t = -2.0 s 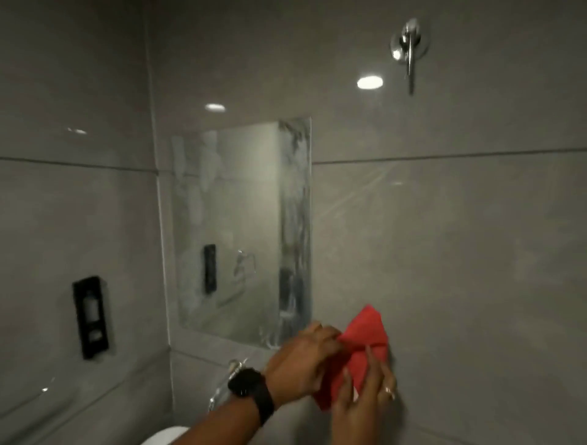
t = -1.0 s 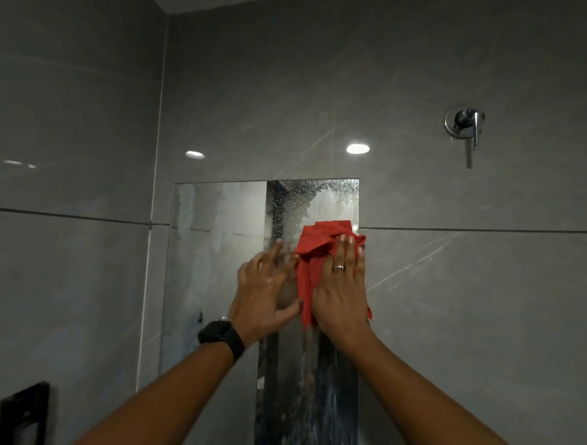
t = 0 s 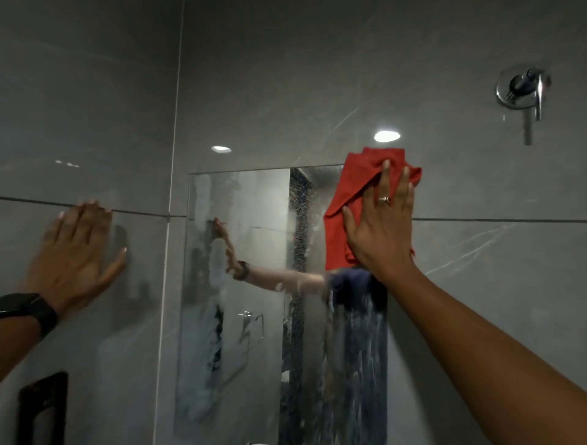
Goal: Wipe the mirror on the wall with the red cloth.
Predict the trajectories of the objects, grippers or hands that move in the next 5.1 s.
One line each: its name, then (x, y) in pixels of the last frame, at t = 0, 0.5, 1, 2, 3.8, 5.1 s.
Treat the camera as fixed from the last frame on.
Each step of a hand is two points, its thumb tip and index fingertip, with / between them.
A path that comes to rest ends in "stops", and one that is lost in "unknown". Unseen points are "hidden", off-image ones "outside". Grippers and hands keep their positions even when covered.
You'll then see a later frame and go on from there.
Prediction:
red cloth: (369, 206) (312, 249) (331, 295) (334, 199) (263, 386) outside
left hand: (124, 247)/(105, 209) (95, 255)/(80, 206) (98, 258)/(86, 208) (99, 257)/(82, 212) (101, 261)/(83, 215) (102, 262)/(87, 215)
right hand: (347, 207)/(374, 177) (295, 258)/(309, 214) (313, 311)/(321, 264) (307, 207)/(339, 169) (261, 398)/(255, 351) outside/(233, 442)

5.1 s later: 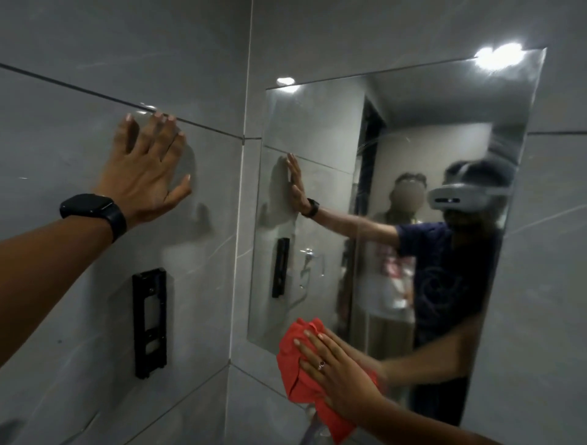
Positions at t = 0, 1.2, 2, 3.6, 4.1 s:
red cloth: (321, 376) (400, 335) (326, 96) (448, 311) (500, 47)
right hand: (318, 386)/(300, 355) (418, 355)/(412, 326) (297, 110)/(330, 57) (441, 326)/(455, 288) (462, 60)/(512, 24)

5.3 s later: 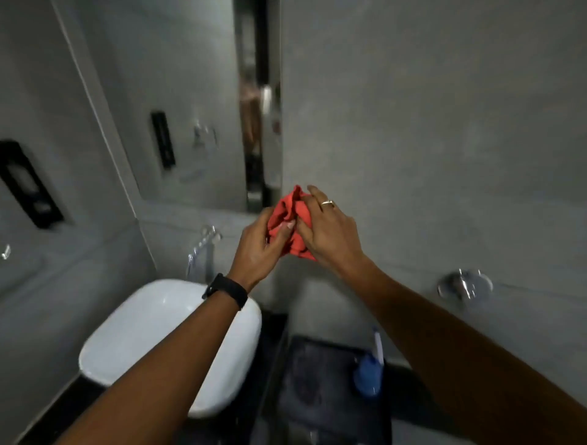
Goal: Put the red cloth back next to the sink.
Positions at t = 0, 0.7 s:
red cloth: (293, 223) (324, 378)
left hand: (291, 219)/(291, 209) (308, 408)/(293, 371)
right hand: (294, 217)/(301, 191) (317, 409)/(329, 376)

